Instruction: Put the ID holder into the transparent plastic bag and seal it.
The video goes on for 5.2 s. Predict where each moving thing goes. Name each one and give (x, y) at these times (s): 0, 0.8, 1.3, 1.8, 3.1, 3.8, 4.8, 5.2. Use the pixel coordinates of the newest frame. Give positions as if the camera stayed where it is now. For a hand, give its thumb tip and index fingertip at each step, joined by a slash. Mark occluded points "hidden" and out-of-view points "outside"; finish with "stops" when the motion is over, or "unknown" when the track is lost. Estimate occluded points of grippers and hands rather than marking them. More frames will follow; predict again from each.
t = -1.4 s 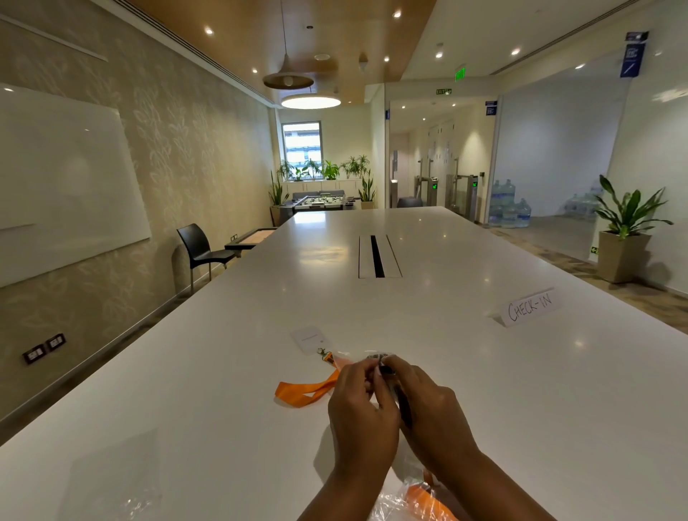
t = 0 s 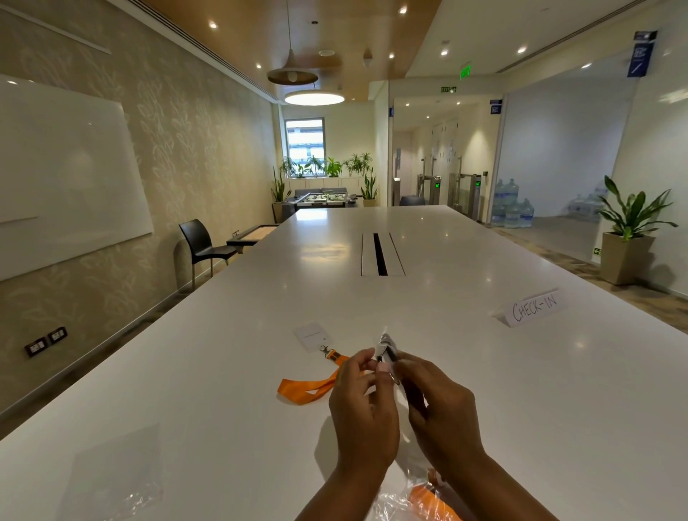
bagged ID holder with black lanyard: (388, 357) (388, 359) (382, 371) (389, 378) (384, 383) (385, 383) (392, 386) (389, 388)
left hand: (388, 362)/(379, 348) (365, 364)/(363, 365) (360, 371)/(347, 361) (369, 378)/(371, 377) (347, 379)/(357, 382) (344, 385)/(356, 381) (381, 391)/(377, 385) (379, 388)/(378, 383)
right hand: (396, 388)/(393, 365) (384, 388)/(384, 369) (405, 371)/(401, 358) (403, 375)/(411, 362) (424, 390)/(417, 360) (418, 381)/(414, 375) (403, 394)/(405, 384) (394, 397)/(399, 386)

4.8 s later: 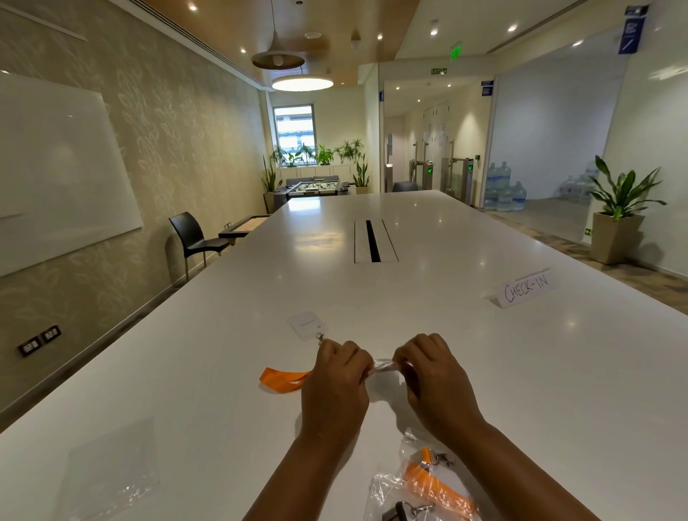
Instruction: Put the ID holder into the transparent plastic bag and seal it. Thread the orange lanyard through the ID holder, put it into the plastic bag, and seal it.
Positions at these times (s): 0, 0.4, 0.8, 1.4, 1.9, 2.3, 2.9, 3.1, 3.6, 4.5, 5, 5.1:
bagged ID holder with black lanyard: (383, 370) (380, 372) (382, 376) (405, 482) (383, 461) stops
ID holder with orange lanyard: (313, 335) (313, 335) (313, 335) (314, 359) (322, 361) (299, 332) (303, 332) (319, 337) (330, 346) (325, 373) (317, 329) (309, 322)
left hand: (375, 376)/(370, 370) (373, 373)/(371, 367) (373, 366)/(374, 359) (311, 377)/(303, 369) (336, 344)/(334, 333) (328, 360)/(327, 338) (298, 334)/(313, 332) (312, 337)/(321, 334) (332, 342)/(333, 350) (329, 360)/(334, 356) (303, 327)/(306, 327) (298, 325)/(300, 325)
right hand: (397, 377)/(398, 367) (388, 381)/(392, 369) (388, 375)/(390, 364) (423, 425)/(419, 413) (336, 361)/(326, 347) (335, 273)/(320, 275) (404, 349)/(386, 295) (350, 370)/(349, 314) (323, 355)/(328, 365) (344, 329)/(324, 342) (351, 351)/(345, 370) (341, 353)/(340, 370)

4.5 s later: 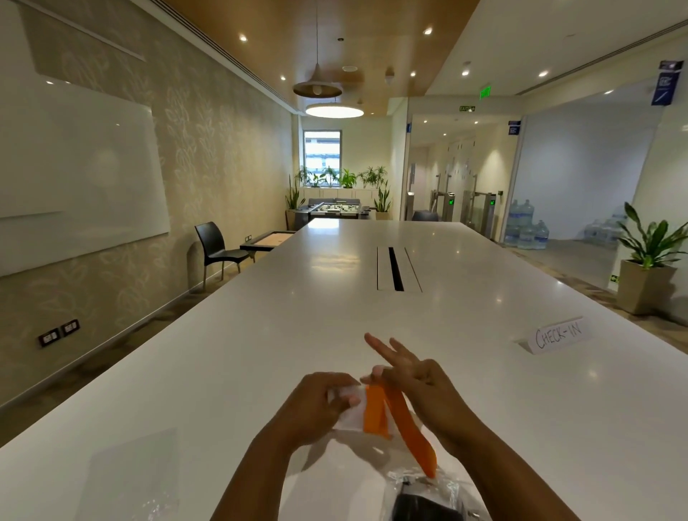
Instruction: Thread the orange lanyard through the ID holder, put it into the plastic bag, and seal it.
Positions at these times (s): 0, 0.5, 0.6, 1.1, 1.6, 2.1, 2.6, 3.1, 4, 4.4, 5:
ID holder with orange lanyard: (368, 409) (357, 361) (350, 353) (379, 411) (374, 404) (374, 398) (374, 401) (365, 416) (354, 428) (370, 395) (370, 371)
clear plastic bag: (130, 479) (130, 479) (130, 479) (130, 479) (108, 496) (294, 416) (301, 408) (308, 428) (323, 377) (365, 372) (371, 348)
left hand: (358, 392)/(365, 389) (336, 354)/(338, 355) (329, 351)/(331, 352) (365, 395)/(365, 400) (210, 480)/(164, 468) (337, 442)/(324, 381) (273, 452)/(279, 427) (274, 443)/(282, 434) (352, 390)/(347, 389) (368, 397)/(356, 392) (366, 392)/(333, 355)
right hand: (382, 364)/(360, 374) (383, 386)/(375, 405) (373, 386)/(371, 404) (372, 407)/(367, 394) (378, 404)/(380, 394) (376, 399)/(379, 387) (373, 401)/(375, 387) (367, 402)/(371, 389) (349, 410)/(356, 403) (375, 378)/(377, 375) (375, 379)/(379, 363)

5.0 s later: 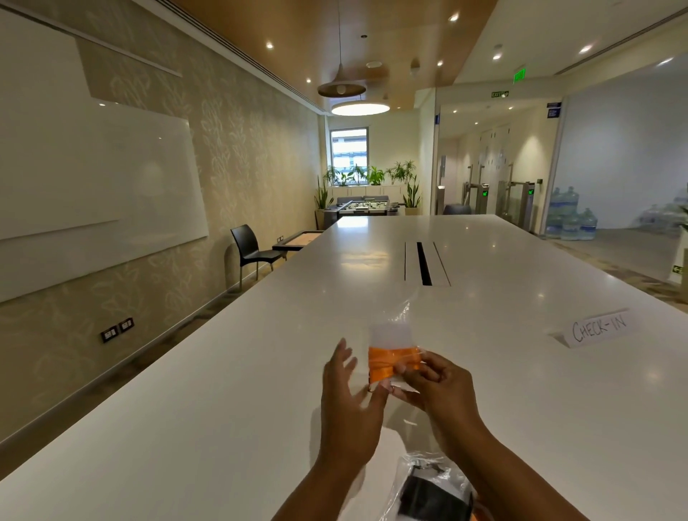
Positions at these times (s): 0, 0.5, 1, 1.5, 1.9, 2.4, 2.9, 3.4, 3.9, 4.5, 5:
ID holder with orange lanyard: (392, 359) (380, 358) (368, 354) (374, 365) (376, 388) (372, 397) (378, 396) (389, 391) (390, 389) (385, 394) (375, 401)
clear plastic bag: (393, 337) (381, 332) (365, 338) (373, 352) (375, 386) (373, 392) (377, 394) (385, 389) (388, 387) (385, 392) (377, 397)
left hand: (389, 379)/(356, 344) (379, 378)/(368, 368) (366, 376)/(364, 371) (367, 382)/(356, 367) (362, 371)/(373, 384) (364, 381)/(379, 398) (363, 379)/(379, 403) (368, 375)/(383, 400) (374, 371)/(392, 379) (364, 365)/(378, 366) (373, 375)/(376, 368)
right hand: (398, 367)/(401, 352) (384, 370)/(400, 355) (392, 371)/(394, 354) (368, 392)/(375, 359) (379, 401)/(376, 380) (384, 403)/(378, 385) (371, 399)/(369, 391) (375, 391)/(375, 384) (375, 390)/(374, 379) (387, 415)/(381, 394) (379, 384)/(372, 385)

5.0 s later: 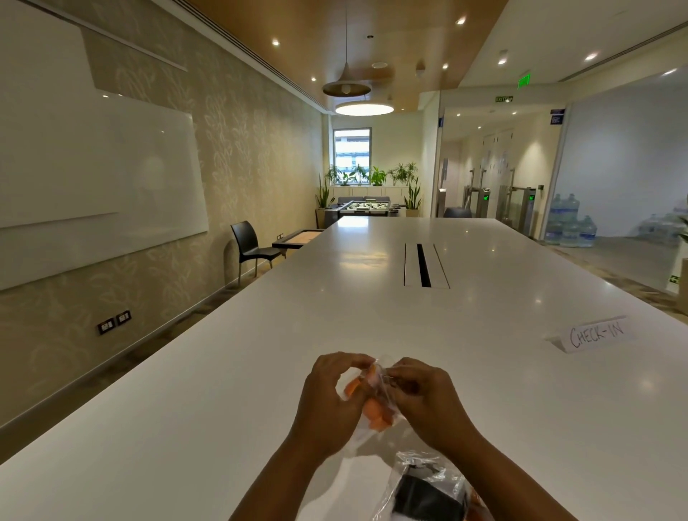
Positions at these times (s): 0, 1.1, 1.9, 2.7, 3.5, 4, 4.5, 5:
ID holder with orange lanyard: (373, 400) (373, 423) (373, 423) (370, 422) (365, 419) (373, 437) (380, 388) (376, 394)
clear plastic bag: (375, 395) (373, 423) (373, 421) (370, 420) (365, 417) (373, 437) (380, 386) (376, 393)
left hand: (371, 373)/(375, 366) (339, 381)/(343, 377) (337, 382)/(340, 367) (339, 377)/(341, 351) (339, 373)/(343, 348) (346, 387)/(357, 355) (385, 377)/(366, 346) (376, 389)/(368, 353)
right hand: (377, 382)/(370, 384) (398, 374)/(395, 384) (406, 383)/(409, 355) (397, 379)/(402, 346) (393, 377)/(390, 356) (382, 380)/(383, 389) (390, 380)/(388, 372) (387, 395)/(385, 381)

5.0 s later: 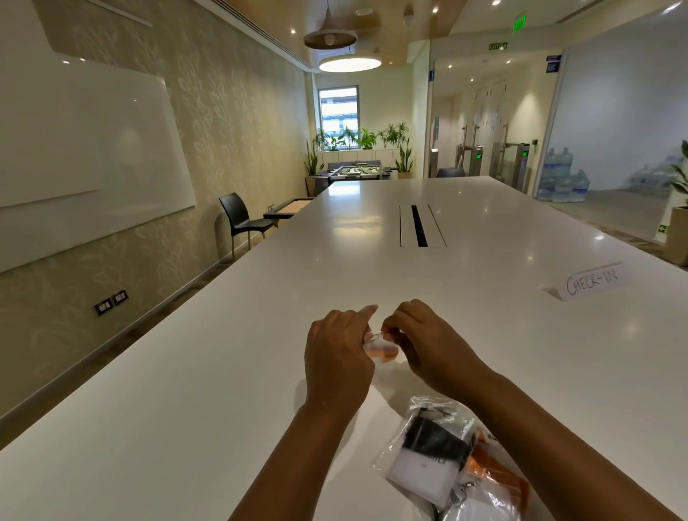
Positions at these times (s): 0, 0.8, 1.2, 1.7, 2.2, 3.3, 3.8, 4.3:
bagged ID holder with black lanyard: (431, 452) (431, 452) (437, 452) (431, 436) (533, 513) outside hidden hidden
ID holder with orange lanyard: (381, 348) (382, 349) (463, 319) (488, 378) (447, 478) outside (425, 465) hidden
clear plastic bag: (381, 347) (382, 346) (459, 319) (486, 378) (447, 478) outside (421, 462) hidden
bagged ID holder with orange lanyard: (497, 471) (497, 471) (497, 471) (497, 471) (497, 471) (497, 387) (476, 445) (450, 428)
left hand: (381, 343)/(371, 310) (367, 324)/(336, 271) (449, 440)/(390, 408) (443, 421)/(422, 410) (495, 467)/(445, 447) outside/(469, 510) (422, 395)/(452, 407) (410, 401)/(442, 406)
right hand: (390, 349)/(389, 335) (396, 332)/(388, 310) (496, 315)/(505, 296) (532, 360)/(527, 336) (463, 426)/(458, 394) (517, 373)/(516, 360) (458, 404)/(466, 306) (462, 363)/(509, 342)

